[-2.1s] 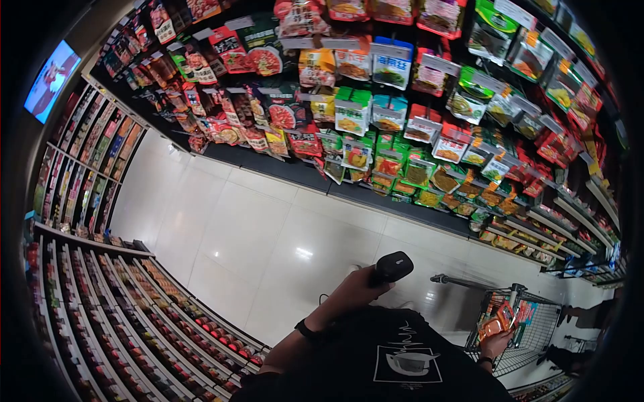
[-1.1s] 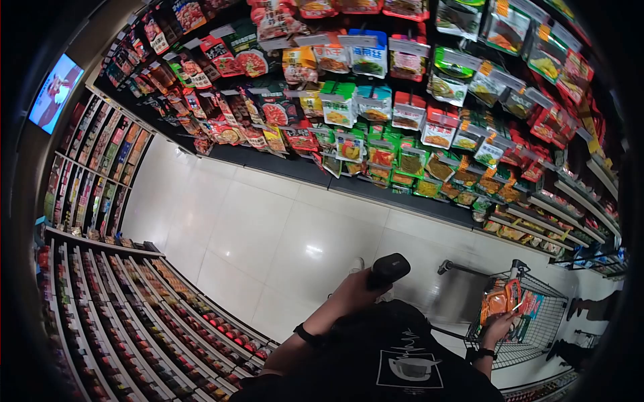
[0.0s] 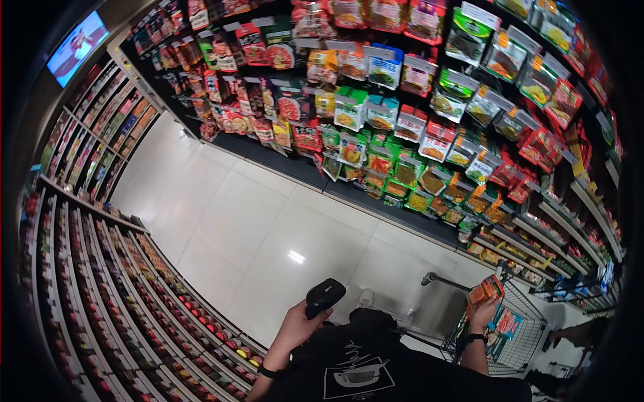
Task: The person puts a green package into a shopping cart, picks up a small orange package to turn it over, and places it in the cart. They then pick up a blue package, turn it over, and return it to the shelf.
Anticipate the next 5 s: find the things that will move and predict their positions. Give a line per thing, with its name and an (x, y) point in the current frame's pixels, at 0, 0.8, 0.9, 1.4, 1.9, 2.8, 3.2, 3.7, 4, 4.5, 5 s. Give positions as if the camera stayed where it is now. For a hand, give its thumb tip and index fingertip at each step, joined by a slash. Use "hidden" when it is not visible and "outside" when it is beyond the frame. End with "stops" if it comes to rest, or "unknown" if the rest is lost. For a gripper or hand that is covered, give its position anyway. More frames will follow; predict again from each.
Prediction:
black handheld barcode scanner: (325, 295) (211, 316) (205, 318) (175, 294) (149, 247) (120, 221) (120, 211) (119, 182) (121, 172) (116, 168) (115, 168)
small orange seasoning package: (484, 294) (461, 308) (453, 310) (409, 306) (359, 273) (243, 227) (210, 213) (195, 184) (191, 174) (160, 155) (146, 146)
wire shopping cart: (508, 324) (493, 322) (488, 325) (441, 309) (389, 294) (267, 271) (227, 245) (200, 213) (194, 200) (156, 177) (142, 165)
left hand: (331, 312)/(324, 310) (215, 329)/(218, 328) (208, 330)/(211, 330) (178, 302)/(180, 304) (149, 253)/(152, 257) (118, 226)/(121, 228) (119, 216)/(120, 218) (117, 186)/(118, 188) (118, 176)/(120, 177) (114, 173)/(115, 174) (113, 172)/(114, 173)
right hand: (494, 294)/(493, 292) (468, 313)/(471, 312) (460, 315)/(464, 314) (413, 299)/(421, 301) (359, 271)/(370, 277) (242, 227)/(250, 229) (208, 213)/(214, 218) (192, 182)/(199, 187) (189, 173)/(195, 176) (160, 151)/(164, 151) (147, 145)/(149, 144)

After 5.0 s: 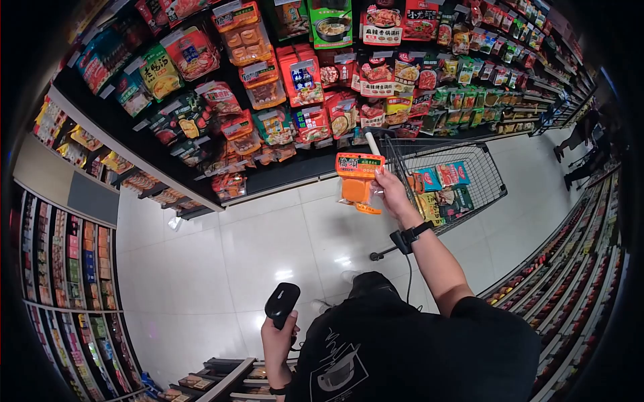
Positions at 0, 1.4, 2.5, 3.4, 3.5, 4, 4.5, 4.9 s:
black handheld barcode scanner: (282, 301) (268, 320) (274, 320) (279, 323) (279, 322) (283, 320) (288, 315) (289, 313)
small orange seasoning package: (359, 181) (304, 222) (311, 225) (312, 229) (309, 235) (299, 249) stops
wire shopping cart: (445, 186) (399, 179) stops
left hand: (294, 313)/(291, 314) (282, 329)/(280, 331) (288, 330)/(284, 330) (293, 333)/(289, 334) (293, 331)/(288, 333) (297, 330)/(294, 332) (303, 325)/(300, 326) (303, 323)/(301, 325)
right hand: (377, 170)/(369, 170) (310, 209)/(312, 210) (319, 214)/(322, 214) (322, 218)/(325, 216) (319, 222)/(319, 224) (311, 231)/(304, 235) (315, 230)/(306, 236) (316, 231)/(307, 236)

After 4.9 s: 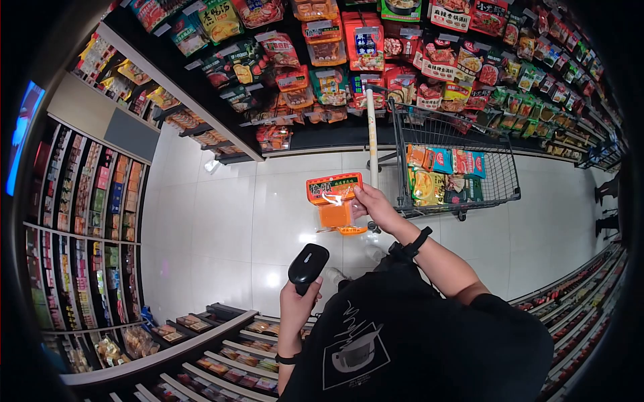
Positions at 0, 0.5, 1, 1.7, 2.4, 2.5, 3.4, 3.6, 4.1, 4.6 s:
black handheld barcode scanner: (308, 264) (302, 261) (308, 260) (303, 255) (301, 256) (303, 256) (301, 261) (299, 261) (300, 250) (291, 246)
small orange seasoning package: (335, 203) (331, 206) (362, 187) (342, 189) (341, 208) (343, 211) (348, 218) (354, 212) stops
left hand: (320, 278)/(317, 280) (316, 274)/(314, 275) (318, 277)/(317, 275) (311, 272)/(309, 268) (311, 274)/(309, 273) (313, 275)/(311, 274) (311, 278)/(311, 276) (310, 278)/(311, 275) (309, 266)/(312, 266) (300, 261)/(302, 265)
right hand: (356, 188)/(345, 191) (349, 191)/(340, 196) (354, 177)/(343, 184) (329, 180)/(325, 189) (331, 199)/(326, 208) (332, 203)/(327, 211) (335, 201)/(334, 214) (341, 190)/(340, 206) stops

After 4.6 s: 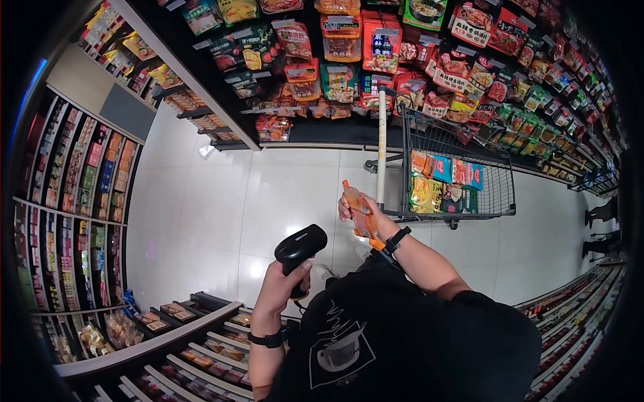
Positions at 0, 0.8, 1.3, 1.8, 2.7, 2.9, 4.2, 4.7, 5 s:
black handheld barcode scanner: (301, 246) (217, 279) (222, 227) (220, 141) (234, 109) (238, 121) (258, 155) (262, 153) (266, 151)
small orange seasoning package: (360, 213) (281, 223) (297, 196) (304, 149) (315, 149) (315, 148) (316, 112) stops
left hand: (310, 263)/(310, 266) (226, 289)/(228, 290) (226, 237)/(228, 241) (222, 148)/(221, 155) (233, 114)/(232, 118) (237, 126)/(236, 129) (261, 160)/(261, 160) (265, 157)/(266, 158) (268, 156)/(268, 158)
right hand: (350, 191)/(348, 205) (299, 206)/(294, 213) (316, 183)/(311, 188) (319, 142)/(315, 145) (330, 146)/(326, 150) (328, 144)/(326, 150) (323, 109)/(322, 108) stops

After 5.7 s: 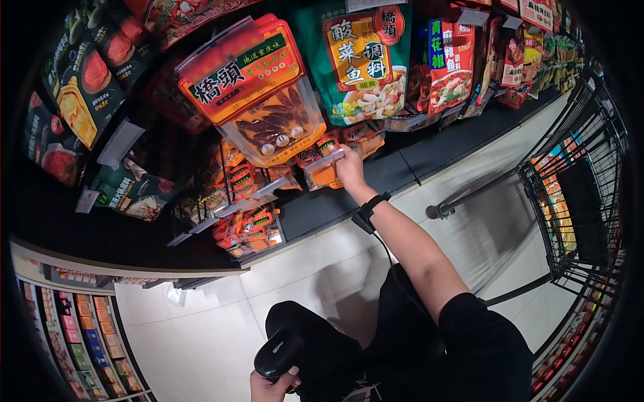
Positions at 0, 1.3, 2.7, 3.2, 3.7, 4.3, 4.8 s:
black handheld barcode scanner: (279, 354) (279, 369) outside hidden hidden hidden hidden
left hand: (296, 368)/(297, 371) (294, 384)/(296, 384) unknown
right hand: (334, 150)/(332, 149) (322, 171)/(329, 159) (391, 400)/(383, 371) outside (544, 383)/(541, 374) unknown

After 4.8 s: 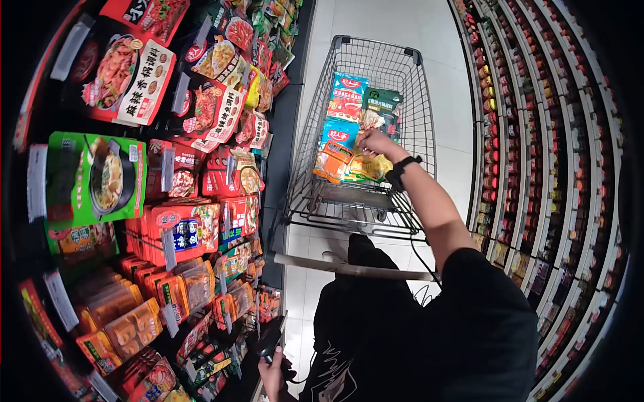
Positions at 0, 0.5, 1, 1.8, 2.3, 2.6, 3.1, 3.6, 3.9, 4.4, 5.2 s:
black handheld barcode scanner: (271, 339) (270, 345) (275, 347) (271, 362) outside outside outside outside outside (324, 400) outside
small orange seasoning package: (332, 163) (332, 163) (328, 163) (322, 180) outside outside outside outside (289, 386) (302, 387) (314, 396)
left hand: (278, 348)/(278, 351) (281, 352)/(283, 358) (286, 351)/(286, 352) (284, 366)/(287, 368) outside/(290, 398) outside outside outside outside outside/(335, 401) outside
right hand: (360, 145)/(358, 144) (343, 159)/(351, 151) (333, 168)/(339, 164) (341, 169)/(334, 152) (301, 386)/(295, 377) outside/(294, 400) outside/(284, 399) (297, 392)/(275, 384) (292, 365)/(274, 363) (281, 358)/(273, 375) (295, 375)/(296, 383)

